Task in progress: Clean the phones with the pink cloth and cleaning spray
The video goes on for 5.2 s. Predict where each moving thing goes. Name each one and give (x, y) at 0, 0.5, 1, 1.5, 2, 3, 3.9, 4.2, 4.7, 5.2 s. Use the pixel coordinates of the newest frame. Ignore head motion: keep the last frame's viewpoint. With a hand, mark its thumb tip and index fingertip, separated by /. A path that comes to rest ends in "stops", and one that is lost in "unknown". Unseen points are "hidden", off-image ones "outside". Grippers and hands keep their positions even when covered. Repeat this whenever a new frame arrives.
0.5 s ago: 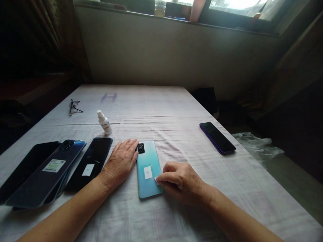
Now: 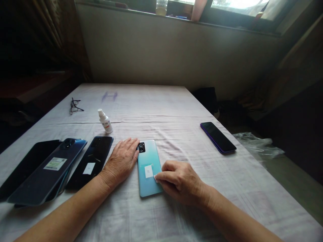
small pink cloth: (155, 178) (157, 179) (157, 178) (158, 175) (159, 172) (159, 168) (159, 167) (158, 174) (156, 171) (155, 171)
right hand: (161, 178)/(157, 181) (161, 179)/(157, 182) (161, 178)/(157, 181) (163, 175)/(158, 178) (162, 172)/(158, 174) (162, 169)/(158, 169) (161, 169)/(158, 170) (162, 174)/(157, 176) (160, 172)/(155, 175) (159, 173)/(156, 175)

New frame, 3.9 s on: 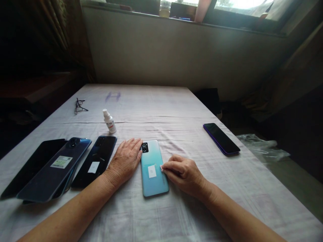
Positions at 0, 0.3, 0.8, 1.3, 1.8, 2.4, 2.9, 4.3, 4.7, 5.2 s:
light blue iridescent phone: (154, 168) (154, 168) (154, 168) (154, 173) (155, 173) (157, 170) (150, 172) (145, 170) stops
small white spray bottle: (110, 122) (110, 122) (110, 122) (110, 122) (110, 122) (110, 122) (110, 122) (141, 139) (147, 135) (152, 133)
small pink cloth: (162, 168) (161, 175) (159, 172) (158, 171) (168, 160) (167, 158) (168, 157) (175, 153) (173, 148) (173, 145)
left hand: (140, 151)/(142, 141) (140, 151)/(143, 141) (142, 152)/(145, 143) (144, 153)/(147, 144) (150, 163)/(147, 146) (152, 199)/(163, 162) (138, 177)/(151, 159) (148, 147)/(142, 116) (145, 144)/(154, 119) (148, 140)/(158, 121)
right hand: (164, 169)/(160, 170) (165, 174)/(160, 176) (163, 173)/(158, 175) (162, 173)/(158, 175) (170, 162)/(165, 162) (169, 160)/(165, 160) (170, 159)/(165, 159) (160, 133)/(164, 142) (163, 129)/(165, 134) (164, 127)/(167, 133)

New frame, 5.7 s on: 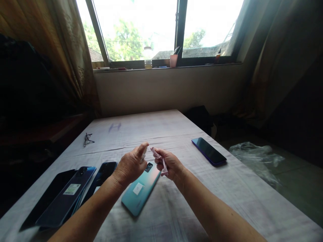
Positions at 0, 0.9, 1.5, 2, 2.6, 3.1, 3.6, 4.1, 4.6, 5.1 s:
small white spray bottle: (143, 154) (122, 143) (118, 153) stops
small pink cloth: (161, 163) (163, 163) (150, 174) (147, 190) (142, 195) (142, 192) (146, 185) (150, 183) stops
left hand: (140, 161)/(148, 145) (129, 146)/(119, 129) (122, 159)/(106, 142) (132, 214)/(129, 186) (132, 218)/(131, 189) stops
right hand: (152, 148)/(156, 152) (152, 149)/(156, 153) (148, 174)/(148, 174) (149, 191)/(147, 196) (147, 195)/(142, 197) (148, 194)/(142, 194) (151, 188)/(146, 188) (154, 186)/(149, 184) stops

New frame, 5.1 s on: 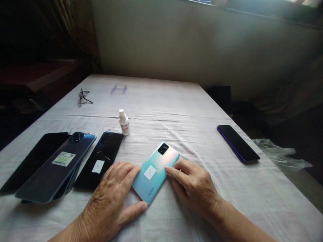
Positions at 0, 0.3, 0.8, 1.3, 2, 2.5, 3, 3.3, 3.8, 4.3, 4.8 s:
light blue iridescent phone: (154, 172) (154, 172) (159, 174) (159, 174) (158, 176) stops
small pink cloth: (167, 170) (159, 179) (159, 176) (158, 171) (153, 166) (151, 168) (148, 175) (148, 177) (146, 177) (151, 169) (154, 165)
left hand: (141, 198)/(142, 171) (142, 198)/(142, 171) (141, 197)/(146, 176) (140, 196)/(147, 177) (139, 191)/(145, 182) (139, 190)/(145, 185) (142, 151)/(145, 150) (147, 141)/(145, 136) unknown
right hand: (173, 175)/(165, 171) (168, 182)/(160, 180) (165, 180)/(158, 179) (165, 174)/(158, 174) (157, 168)/(153, 168) (156, 170)/(151, 170) (156, 176)/(150, 175) (155, 178)/(150, 178) (154, 176)/(147, 176) (158, 170)/(151, 169) (160, 165)/(154, 166)

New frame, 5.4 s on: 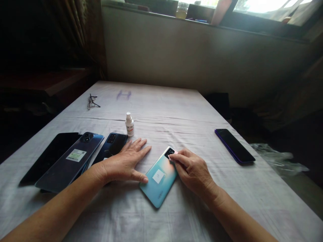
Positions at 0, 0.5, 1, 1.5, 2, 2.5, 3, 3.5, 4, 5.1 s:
light blue iridescent phone: (161, 175) (161, 183) (161, 183) (160, 183) (161, 183) (160, 182) (161, 182) stops
small pink cloth: (171, 158) (165, 179) (166, 178) (162, 170) (164, 168) (164, 173) (167, 175) (167, 177) (170, 179) (171, 185)
right hand: (175, 160)/(168, 159) (171, 178)/(163, 181) (172, 178)/(164, 178) (167, 170)/(162, 170) (168, 170)/(163, 168) (169, 175)/(164, 173) (172, 177)/(166, 175) (172, 178)/(166, 178) (175, 182)/(168, 179) (179, 187)/(171, 184)

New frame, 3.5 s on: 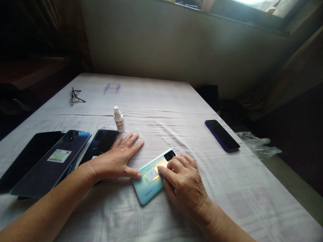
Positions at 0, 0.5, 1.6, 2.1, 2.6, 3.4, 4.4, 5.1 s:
light blue iridescent phone: (154, 175) (154, 175) (155, 175) (158, 173) (157, 162) (156, 161) (153, 162) (154, 164)
small pink cloth: (159, 170) (162, 172) (163, 177) (177, 165) (172, 168) (177, 161) (166, 169) (170, 162)
left hand: (144, 178)/(144, 143) (143, 178)/(144, 142) (144, 179)/(143, 142) (147, 198)/(151, 162) (144, 180)/(147, 156) (146, 180)/(146, 157) (140, 175)/(136, 156) (138, 179)/(136, 157)
right hand: (164, 171)/(158, 171) (167, 173)/(161, 171) (171, 179)/(163, 176) (183, 167)/(175, 165) (177, 170)/(171, 169) (182, 164)/(174, 161) (170, 170)/(165, 169) (174, 166)/(167, 163)

